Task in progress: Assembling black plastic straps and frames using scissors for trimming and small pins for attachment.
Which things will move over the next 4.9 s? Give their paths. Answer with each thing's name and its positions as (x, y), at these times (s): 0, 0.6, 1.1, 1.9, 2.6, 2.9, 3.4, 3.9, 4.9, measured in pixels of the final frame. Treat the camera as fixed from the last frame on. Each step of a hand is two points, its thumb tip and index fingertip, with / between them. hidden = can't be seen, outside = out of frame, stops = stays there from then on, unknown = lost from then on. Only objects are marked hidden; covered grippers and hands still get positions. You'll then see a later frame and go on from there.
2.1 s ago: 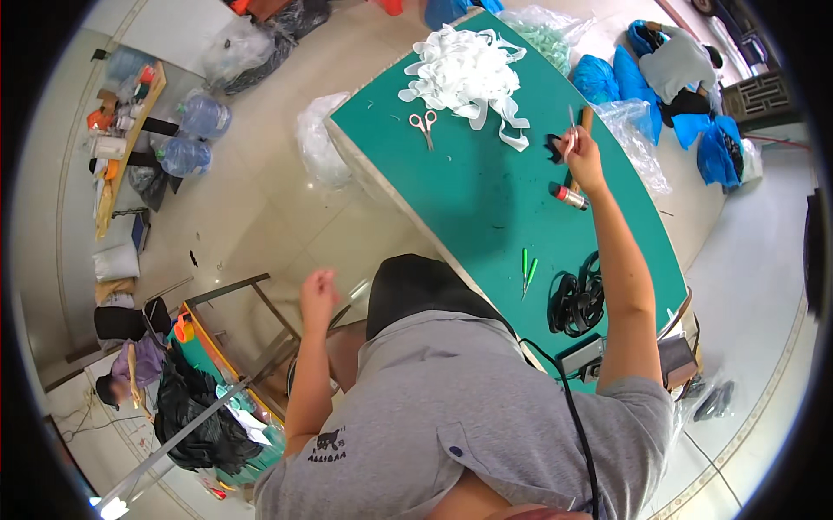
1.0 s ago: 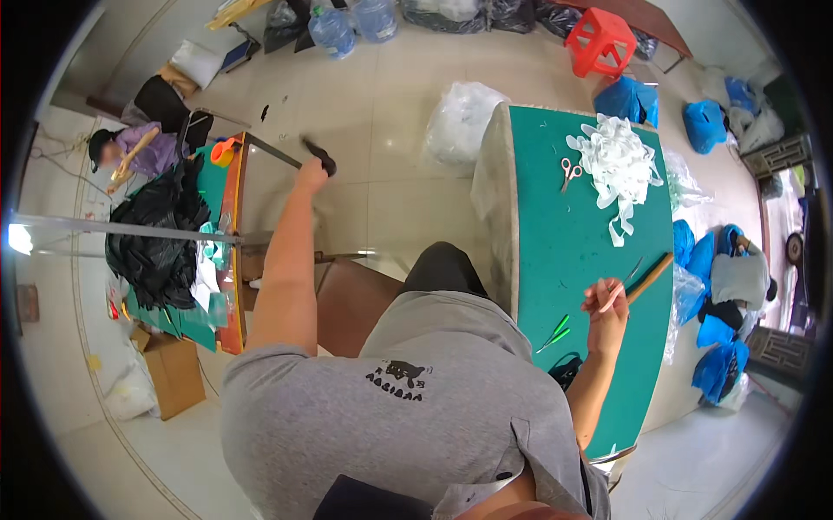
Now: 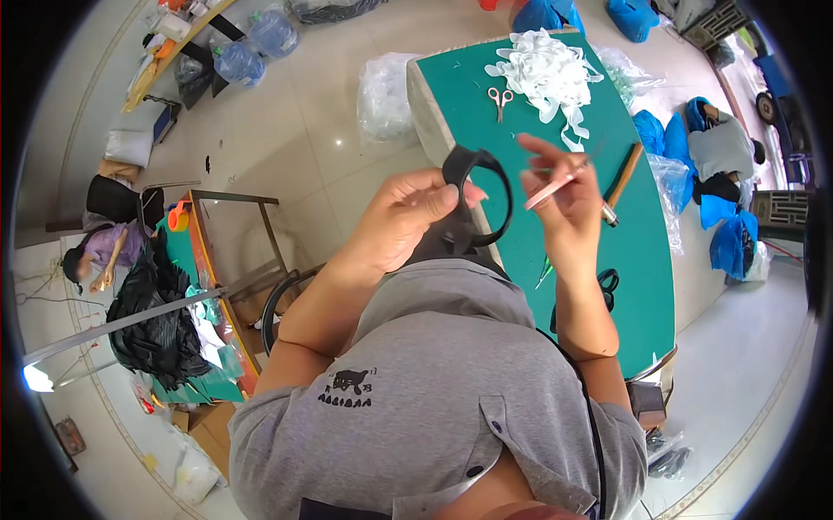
black looped strap: (475, 198) (463, 184) (456, 252) (459, 260) (452, 260) (453, 259) (456, 259) (450, 262) (441, 191)
pale pink-handled scissors: (562, 181) (547, 196) (540, 201) (515, 223) (512, 224) (512, 224) (517, 224) (515, 226) (559, 182)
left hand: (452, 194)/(472, 197) (452, 169)/(469, 164) (462, 202)/(472, 222) (475, 213)/(499, 240) (471, 218)/(495, 240) (476, 223)/(503, 244) (474, 213)/(510, 242) (475, 230)/(501, 241) (455, 166)/(464, 157)
right hand: (531, 173)/(552, 175) (488, 209)/(528, 208) (534, 188)/(547, 184) (523, 214)/(538, 198) (521, 216)/(530, 199) (521, 216)/(530, 197) (532, 221)/(535, 195) (548, 231)/(534, 198) (516, 189)/(517, 173)

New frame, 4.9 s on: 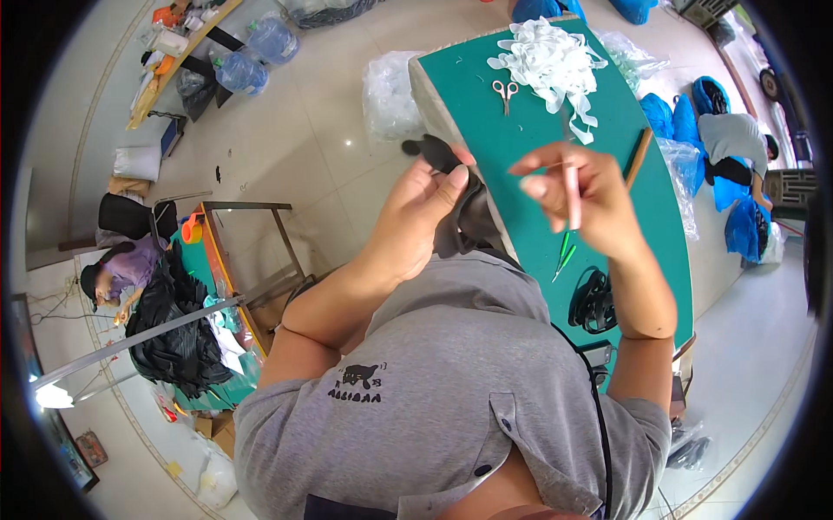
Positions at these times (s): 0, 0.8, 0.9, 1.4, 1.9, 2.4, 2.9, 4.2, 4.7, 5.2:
black looped strap: (450, 195) (443, 178) (441, 174) (442, 242) (446, 248) (443, 249) (446, 250) (452, 239) (459, 195) (443, 193)
pale pink-handled scissors: (570, 179) (487, 248) (498, 252) (529, 191) (540, 202) (543, 205) (546, 207) (545, 176) (506, 183) (514, 266)
left hand: (462, 168)/(471, 158) (446, 162)/(455, 151) (431, 153)/(439, 147) (456, 179)/(464, 200) (464, 189)/(482, 205) (470, 182)/(478, 207) (474, 183)/(481, 207) (469, 179)/(479, 192) (465, 161)/(468, 158) (437, 140)/(440, 150)
right hand: (526, 189)/(526, 172) (462, 237)/(474, 230) (460, 261)/(471, 251) (542, 186)/(541, 170) (542, 174)/(551, 164) (552, 172)/(557, 163) (559, 174)/(556, 163) (556, 157)/(564, 139) (478, 197)/(488, 196) (488, 260)/(495, 245)

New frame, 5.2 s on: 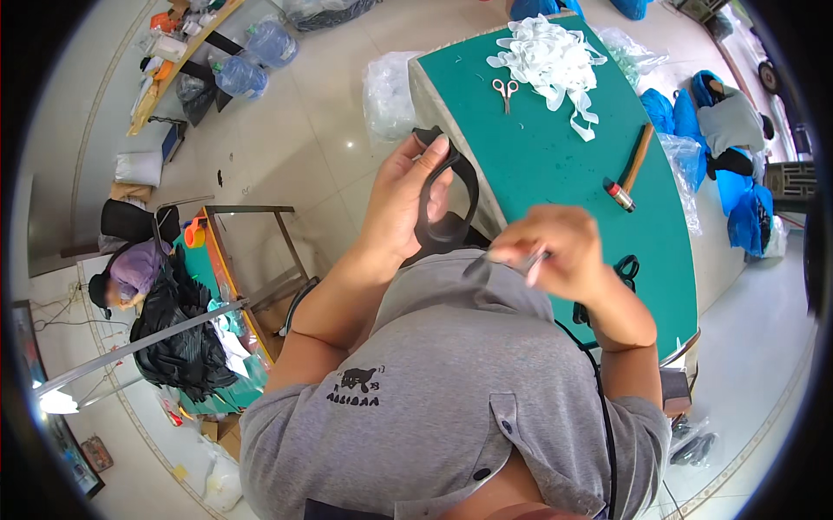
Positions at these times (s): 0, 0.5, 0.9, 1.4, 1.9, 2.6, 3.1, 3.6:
black looped strap: (446, 192) (459, 227) (477, 221) (514, 223) (489, 206) (492, 209) (488, 213) (496, 207)
pale pink-handled scissors: (518, 265) (580, 178) (566, 145) (584, 160) (542, 215) (526, 222) (535, 221) (534, 225)
left hand: (439, 140)/(443, 149) (477, 171)/(484, 191) (459, 168)/(476, 205) (487, 207)/(506, 224) (465, 175)/(496, 186) (467, 173)/(495, 199) (474, 174)/(489, 206) (474, 170)/(501, 186)
right hand: (492, 260)/(499, 244) (556, 187)/(554, 176) (553, 153)/(524, 158) (546, 170)/(543, 166) (517, 224)/(536, 223) (537, 250)/(524, 235) (521, 233)/(527, 225) (539, 250)/(524, 234)

